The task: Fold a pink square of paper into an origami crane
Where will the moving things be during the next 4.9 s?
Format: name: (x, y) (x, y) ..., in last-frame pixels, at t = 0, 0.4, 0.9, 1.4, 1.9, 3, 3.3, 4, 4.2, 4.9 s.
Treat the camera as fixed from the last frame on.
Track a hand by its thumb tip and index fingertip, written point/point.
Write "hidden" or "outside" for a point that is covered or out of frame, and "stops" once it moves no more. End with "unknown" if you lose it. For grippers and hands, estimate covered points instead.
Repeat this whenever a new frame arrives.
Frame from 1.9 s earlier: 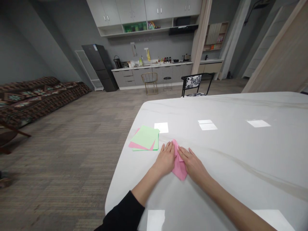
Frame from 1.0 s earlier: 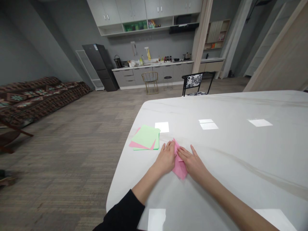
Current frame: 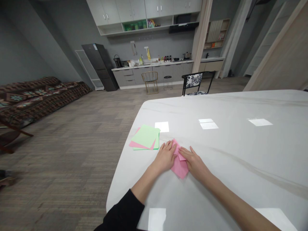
creased pink origami paper: (179, 163) (179, 163) (184, 177) (188, 183) (185, 173) (186, 171) (185, 170) (184, 172) (184, 172) (186, 174)
left hand: (176, 155)/(177, 144) (175, 154)/(178, 144) (177, 167)/(182, 153) (180, 175)/(183, 158) (179, 155)/(174, 143) (183, 145)/(181, 149) (182, 145)/(181, 148) (183, 146)/(179, 152) stops
right hand: (189, 158)/(177, 151) (187, 158)/(176, 152) (186, 151)/(185, 152) (184, 157)/(182, 159) (183, 151)/(183, 152) (184, 152)/(189, 160) (183, 153)/(187, 159) (183, 155)/(188, 162) (183, 155)/(189, 163) (184, 157)/(189, 163)

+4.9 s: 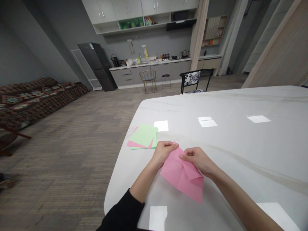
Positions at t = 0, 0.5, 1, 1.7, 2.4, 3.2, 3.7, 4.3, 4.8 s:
right hand: (180, 156)/(185, 162) (180, 157)/(188, 163) (179, 153)/(181, 159) (180, 153)/(180, 158) (180, 150)/(180, 155) (180, 152)/(182, 159) (179, 154)/(182, 159) stops

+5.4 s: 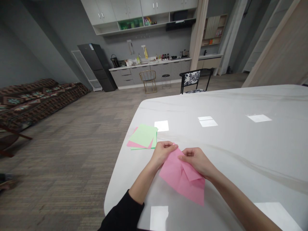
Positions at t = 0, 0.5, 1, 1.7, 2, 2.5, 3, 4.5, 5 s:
left hand: (179, 146)/(177, 149) (180, 147)/(179, 149) (171, 140)/(172, 144) (180, 148)/(180, 150) (175, 143)/(175, 145) (178, 146)/(174, 150) (178, 146)/(173, 151) (180, 150)/(177, 154) (178, 148)/(176, 151)
right hand: (180, 156)/(182, 160) (180, 150)/(180, 155) (180, 152)/(182, 158) (181, 149)/(181, 155) (181, 150)/(181, 156) (182, 153)/(181, 158) stops

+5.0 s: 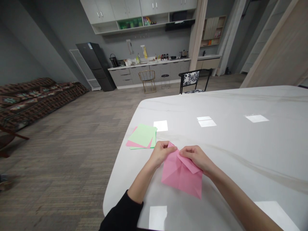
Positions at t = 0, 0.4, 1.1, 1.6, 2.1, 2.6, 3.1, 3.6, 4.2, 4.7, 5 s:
creased pink origami paper: (181, 171) (180, 166) (183, 159) (182, 159) (187, 161) (187, 166) (185, 169) stops
left hand: (177, 148)/(175, 151) (178, 149)/(176, 152) (176, 151)/(178, 149) (178, 152)/(180, 146) (176, 156)/(184, 148) (184, 152)/(182, 154) (181, 148)/(183, 157) (182, 150)/(183, 158) (184, 155)/(178, 159) (185, 158)/(178, 160) (184, 155)/(180, 159)
right hand: (180, 153)/(183, 159) (181, 150)/(182, 156) (187, 142)/(183, 147) (188, 142)/(187, 149) (192, 138)/(193, 146) (188, 140)/(188, 148) (187, 142)/(190, 150) (187, 141)/(193, 151) (183, 147)/(187, 152) (181, 153)/(184, 146) (183, 152)/(186, 148)

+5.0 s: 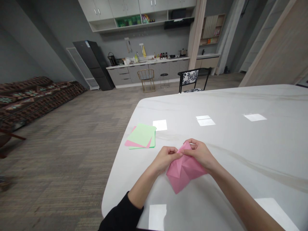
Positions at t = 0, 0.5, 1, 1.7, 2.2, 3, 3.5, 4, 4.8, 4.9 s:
left hand: (184, 154)/(180, 159) (185, 155)/(178, 159) (184, 152)/(180, 158) (183, 150)/(182, 155) (183, 149)/(181, 155) (180, 147)/(181, 153) (182, 149)/(181, 154) (182, 150)/(181, 153) (185, 151)/(184, 155) (185, 151)/(184, 154)
right hand: (183, 151)/(185, 147) (184, 146)/(186, 144) (182, 147)/(185, 143) (182, 146)/(185, 145) (181, 148)/(183, 146) (183, 144)/(183, 147) stops

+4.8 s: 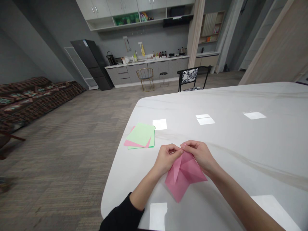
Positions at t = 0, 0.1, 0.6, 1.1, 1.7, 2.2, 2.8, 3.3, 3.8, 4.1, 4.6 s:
creased pink origami paper: (183, 173) (183, 173) (182, 173) (183, 170) (186, 161) (188, 165) (186, 157) (185, 153) (182, 152) (181, 159) (178, 161)
left hand: (185, 151)/(183, 154) (184, 150)/(183, 154) (184, 150)/(182, 154) (183, 149)/(182, 152) (177, 150)/(182, 141) (179, 150)/(182, 146) (178, 148)/(179, 143) (179, 147)/(179, 139) (176, 148)/(179, 139) (174, 144)/(176, 145) (174, 146)/(173, 145)
right hand: (182, 145)/(183, 148) (182, 144)/(182, 148) (181, 146)/(182, 150) (184, 142)/(182, 145) (190, 136)/(190, 141) (187, 139)/(187, 144) (183, 149)/(179, 145) (186, 145)/(182, 144) (189, 143)/(183, 139) (185, 143)/(190, 130) (182, 147)/(183, 148)

